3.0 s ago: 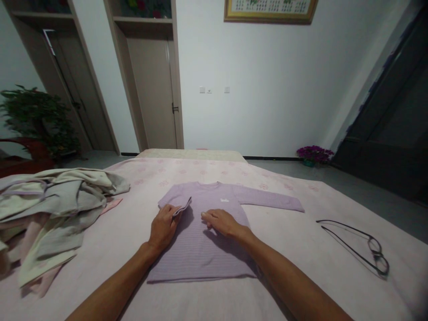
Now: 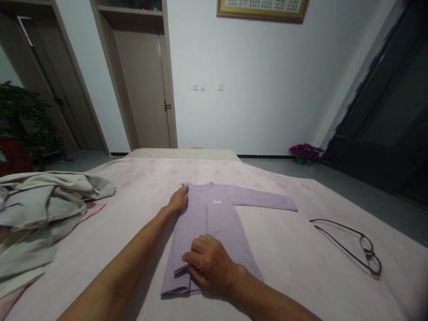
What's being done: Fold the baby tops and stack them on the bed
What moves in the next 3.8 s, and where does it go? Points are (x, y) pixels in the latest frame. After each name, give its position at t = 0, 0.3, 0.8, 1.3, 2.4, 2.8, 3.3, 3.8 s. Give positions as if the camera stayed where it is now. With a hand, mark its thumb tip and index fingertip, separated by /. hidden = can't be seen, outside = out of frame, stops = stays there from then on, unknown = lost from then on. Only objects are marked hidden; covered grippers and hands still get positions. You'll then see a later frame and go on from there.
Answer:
lilac long-sleeved baby top: (209, 225) (209, 226) (208, 227) (208, 227) (205, 230) (208, 232) stops
right hand: (186, 268)/(187, 264) (186, 271)/(187, 267) (181, 278)/(179, 271) (182, 286)/(181, 281) (206, 238)/(204, 219) (216, 227)/(215, 212) (216, 226)/(215, 212) (220, 222)/(217, 212)

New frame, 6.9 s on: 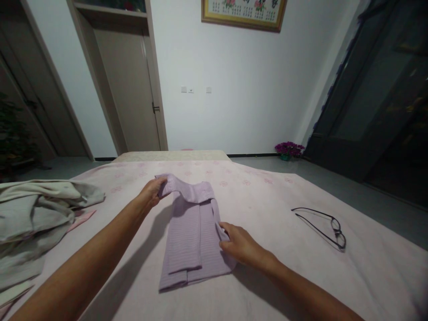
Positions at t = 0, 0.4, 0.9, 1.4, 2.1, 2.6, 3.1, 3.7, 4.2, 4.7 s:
lilac long-sleeved baby top: (196, 230) (194, 229) (194, 230) (194, 212) (196, 220) (197, 221) (196, 221) (194, 224) stops
left hand: (170, 178)/(169, 176) (170, 178)/(168, 176) (170, 171)/(169, 169) (208, 229)/(219, 221) (222, 248)/(225, 246) (222, 256)/(221, 254) (222, 260)/(223, 259) (190, 252)/(193, 256) (190, 259)/(193, 263) (213, 283)/(217, 281)
right hand: (224, 246)/(215, 235) (205, 259)/(210, 261) (208, 221)/(208, 205) unknown

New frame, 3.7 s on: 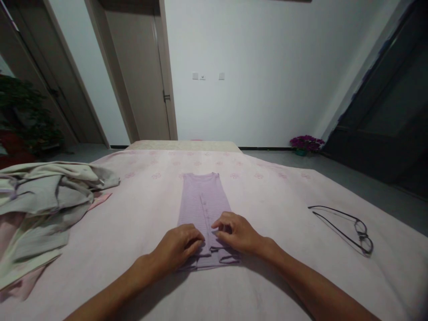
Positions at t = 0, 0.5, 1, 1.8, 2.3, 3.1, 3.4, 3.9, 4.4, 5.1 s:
lilac long-sleeved baby top: (204, 214) (204, 215) (205, 216) (206, 216) (206, 216) (205, 216) (205, 215) (205, 215) (205, 223) (204, 223)
left hand: (200, 241)/(203, 244) (200, 247)/(202, 251) (223, 273)/(227, 271) (222, 274)/(229, 270) (221, 273)/(229, 269) (221, 271)/(229, 266) (220, 271)/(228, 268) (216, 258)/(223, 248) (181, 222)/(184, 222) (174, 241)/(182, 237)
right hand: (218, 234)/(213, 230) (219, 244)/(212, 239) (243, 253)/(240, 256) (250, 261)/(242, 264) (246, 267)/(241, 268) (235, 247)/(228, 244) (232, 247)/(228, 251) (230, 253)/(228, 257) (243, 235)/(236, 234) (239, 238)/(228, 232)

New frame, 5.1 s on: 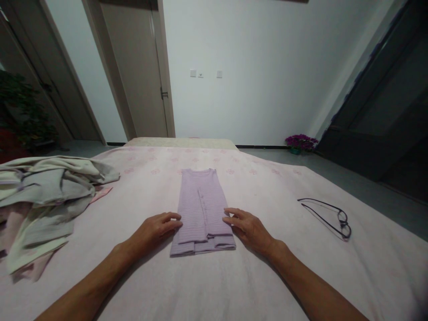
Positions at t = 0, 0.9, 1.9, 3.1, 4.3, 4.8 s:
lilac long-sleeved baby top: (202, 212) (203, 210) (199, 204) (198, 204) (193, 198) (190, 196)
left hand: (175, 228)/(182, 225) (180, 225)/(188, 220) (182, 199)/(181, 207) (169, 222)/(179, 202) (173, 195)/(172, 203) (169, 195)/(164, 189)
right hand: (234, 225)/(224, 220) (224, 223)/(216, 212) (220, 198)/(214, 197) (227, 211)/(217, 198) (217, 206)/(210, 198) (213, 189)/(214, 185)

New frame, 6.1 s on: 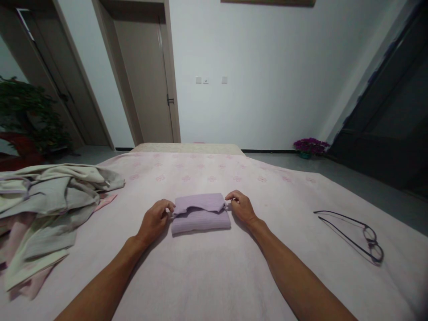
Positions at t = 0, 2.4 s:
lilac long-sleeved baby top: (201, 215) (247, 174)
right hand: (234, 203)/(227, 200) (241, 177)/(241, 177)

